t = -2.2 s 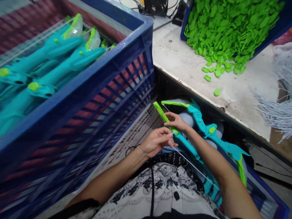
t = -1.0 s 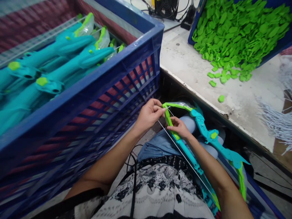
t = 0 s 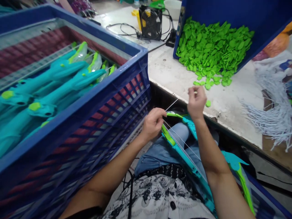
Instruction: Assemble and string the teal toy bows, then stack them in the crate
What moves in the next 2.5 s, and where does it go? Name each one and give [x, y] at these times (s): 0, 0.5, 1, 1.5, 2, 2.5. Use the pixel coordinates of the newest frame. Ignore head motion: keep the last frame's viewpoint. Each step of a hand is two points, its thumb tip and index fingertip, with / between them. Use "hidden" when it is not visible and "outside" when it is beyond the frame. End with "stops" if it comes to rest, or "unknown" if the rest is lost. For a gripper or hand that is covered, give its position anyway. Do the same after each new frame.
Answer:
teal toy bow with green tips: [193, 167] [192, 162] [194, 163] [198, 164] [195, 166] [194, 168]
white bowstring: [188, 157] [193, 165] [195, 165] [195, 159] [186, 163] [177, 171]
left hand: [163, 116]/[167, 115] [166, 105]/[166, 105] [176, 105]/[170, 106] [176, 109]/[174, 107] [175, 111]/[174, 113] [152, 114]/[151, 108]
right hand: [191, 88]/[189, 92] [171, 109]/[168, 110] [173, 104]/[167, 101] [174, 106]/[170, 109] [175, 109]/[172, 112] [199, 132]/[200, 127]

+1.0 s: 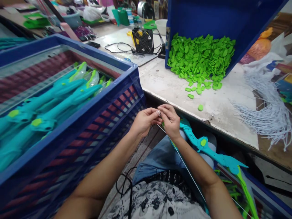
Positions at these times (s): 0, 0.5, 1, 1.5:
teal toy bow with green tips: [187, 169] [191, 170] [189, 172] [191, 174]
teal toy bow with green tips: [203, 144] [203, 144] [203, 144] [209, 151]
white bowstring: [188, 170] [189, 165] [181, 170] [173, 179]
left hand: [164, 112]/[161, 113] [165, 116]/[164, 114] [165, 118]/[166, 119] [144, 122]/[143, 117]
right hand: [162, 112]/[157, 109] [164, 113]/[161, 116] [166, 116]/[164, 119] [193, 137]/[195, 131]

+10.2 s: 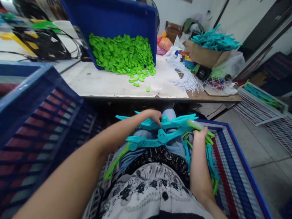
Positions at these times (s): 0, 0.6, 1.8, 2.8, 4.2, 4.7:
teal toy bow with green tips: [161, 122] [152, 124] [157, 111] [158, 113] [158, 110] [159, 107]
teal toy bow with green tips: [166, 123] [162, 123] [160, 122] stops
small green plastic cap: [148, 89] [148, 89] [146, 89] [159, 111] hidden hidden
small green plastic cap: [136, 85] [136, 85] [136, 85] [136, 85] [149, 85] [160, 111]
left hand: [163, 126]/[162, 120] [147, 130]/[147, 127] [157, 116]/[153, 110] [160, 108]/[159, 109] [158, 112]/[158, 108] [158, 107]/[160, 107]
right hand: [208, 120]/[201, 115] [183, 134]/[183, 144] [146, 90]/[147, 89] [157, 110]/[159, 109] [151, 82]/[148, 83] [160, 111]/[158, 111]

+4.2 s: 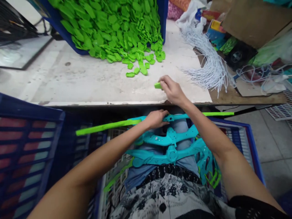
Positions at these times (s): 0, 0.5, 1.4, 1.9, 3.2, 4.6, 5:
white bowstring: hidden hidden hidden hidden [242, 114] [238, 113] [229, 115]
small green plastic cap: hidden hidden hidden [165, 114] [168, 118] [171, 118] [164, 115]
small green plastic cap: [158, 86] [172, 120] hidden hidden hidden hidden hidden
left hand: [169, 122]/[169, 115] [170, 117]/[172, 116] [171, 121]/[168, 116] [162, 122]/[167, 116] [217, 131]/[223, 133] [231, 141]/[232, 142] [218, 139]/[217, 142]
right hand: [161, 82]/[156, 82] [172, 122]/[169, 120] [169, 121]/[172, 112] [175, 124]/[172, 121] [243, 147]/[241, 146] [234, 138]/[231, 136] [230, 135]/[231, 132]

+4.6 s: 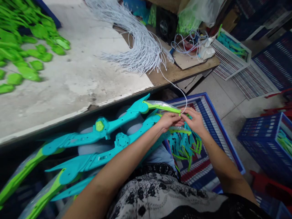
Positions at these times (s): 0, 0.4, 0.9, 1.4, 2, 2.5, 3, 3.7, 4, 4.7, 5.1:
teal toy bow with green tips: [100, 128] [102, 127] [113, 125] [110, 125] [92, 132] [87, 135] [48, 170] [30, 180] [21, 185] [36, 171] [35, 171]
white bowstring: [178, 88] [169, 94] [72, 179] outside [68, 151] [57, 163] [38, 179] [18, 191] [21, 185] [45, 170] [43, 172]
small green plastic cap: [99, 126] [101, 124] [111, 121] hidden hidden hidden hidden hidden hidden hidden hidden
left hand: [183, 117]/[183, 118] [163, 124]/[163, 128] outside unknown
right hand: [182, 115]/[179, 114] [179, 113]/[181, 109] [170, 104]/[168, 96] [98, 132]/[75, 129] [102, 131]/[93, 127] [103, 131]/[96, 127] unknown

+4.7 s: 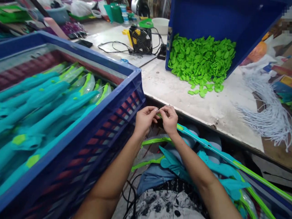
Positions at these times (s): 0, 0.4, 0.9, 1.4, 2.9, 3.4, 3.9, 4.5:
teal toy bow with green tips: [205, 144] [207, 145] [210, 146] [209, 146] hidden [58, 87] [93, 106] hidden
teal toy bow with green tips: [204, 161] [204, 161] [204, 161] [204, 161] [204, 161] [201, 158] [195, 150] [192, 143]
white bowstring: [210, 148] [210, 148] [213, 148] [215, 153] hidden hidden hidden hidden
left hand: [159, 109]/[157, 109] [160, 108]/[157, 111] [165, 112]/[165, 110] [166, 113]/[167, 113] unknown
right hand: [161, 109]/[159, 111] [160, 111]/[155, 106] [164, 109]/[160, 111] [168, 110]/[166, 113] unknown

